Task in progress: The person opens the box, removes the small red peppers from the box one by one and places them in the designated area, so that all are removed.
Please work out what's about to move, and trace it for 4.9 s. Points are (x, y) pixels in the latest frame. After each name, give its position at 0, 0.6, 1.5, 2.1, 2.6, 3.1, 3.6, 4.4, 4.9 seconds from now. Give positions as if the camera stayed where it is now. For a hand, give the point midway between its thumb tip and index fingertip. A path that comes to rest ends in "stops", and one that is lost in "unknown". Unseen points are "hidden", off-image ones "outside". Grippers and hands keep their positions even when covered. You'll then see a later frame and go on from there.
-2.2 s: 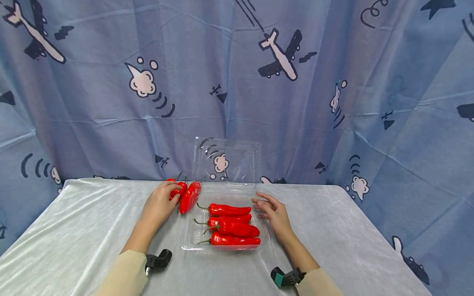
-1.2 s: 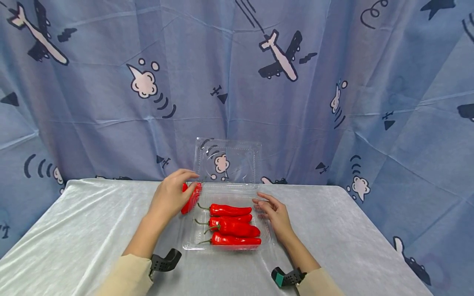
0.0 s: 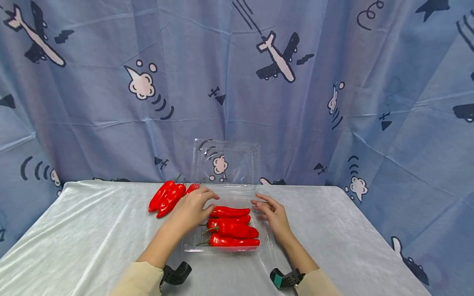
small red pepper: (236, 230) (236, 230) (236, 230) (237, 230) (236, 226) (232, 222) (227, 217) (218, 207) (209, 202)
left hand: (225, 202) (231, 211) (236, 217) (235, 228) (233, 221) (231, 216) (227, 210) (221, 202) (214, 193)

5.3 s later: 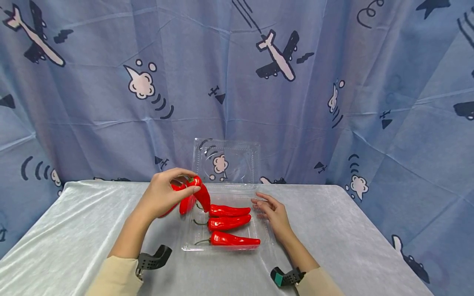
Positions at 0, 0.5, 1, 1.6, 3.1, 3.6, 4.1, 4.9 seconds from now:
small red pepper: (201, 193) (192, 184) (180, 178) (172, 176) (156, 180) (155, 181) (153, 184) (149, 188)
left hand: (206, 183) (197, 175) (188, 171) (180, 169) (164, 169) (165, 171) (163, 171) (160, 174)

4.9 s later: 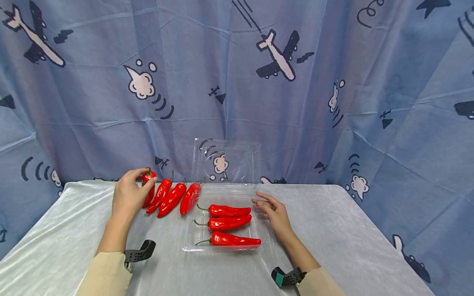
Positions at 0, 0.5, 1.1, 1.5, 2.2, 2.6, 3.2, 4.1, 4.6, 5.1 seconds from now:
left hand: (160, 174) (156, 172) (157, 176) (160, 180) (159, 184) (158, 185) (159, 188) stops

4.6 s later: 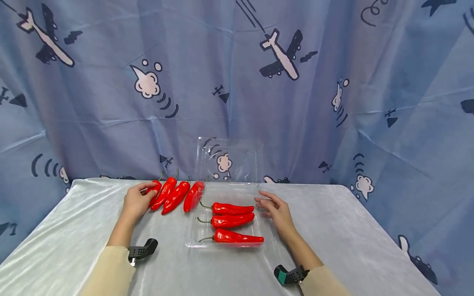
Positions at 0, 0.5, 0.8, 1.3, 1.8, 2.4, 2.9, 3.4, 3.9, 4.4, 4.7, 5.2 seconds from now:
left hand: (165, 187) (165, 187) (171, 173) (217, 181) (231, 197) (227, 202) (227, 206) (230, 212) (230, 214) (231, 210) (232, 208) (233, 204)

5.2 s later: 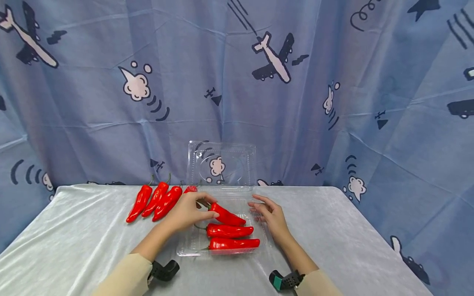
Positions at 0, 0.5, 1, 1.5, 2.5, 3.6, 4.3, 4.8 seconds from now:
small red pepper: (226, 216) (215, 210) (202, 201) (203, 204) (205, 202) (206, 202) (195, 196) (188, 193)
left hand: (226, 209) (221, 198) (214, 189) (216, 191) (217, 191) (221, 193) (211, 182) (203, 177)

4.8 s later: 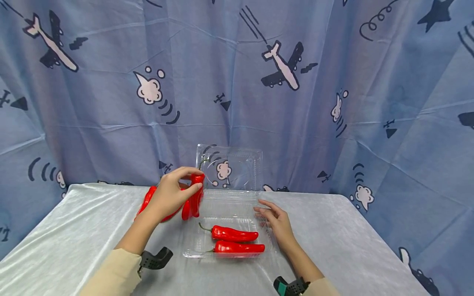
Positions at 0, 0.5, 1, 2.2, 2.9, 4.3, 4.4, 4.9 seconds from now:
small red pepper: (196, 195) (179, 186) (166, 187) (141, 189) (138, 195) (135, 206) stops
left hand: (210, 180) (193, 172) (181, 172) (158, 172) (153, 177) (155, 188) stops

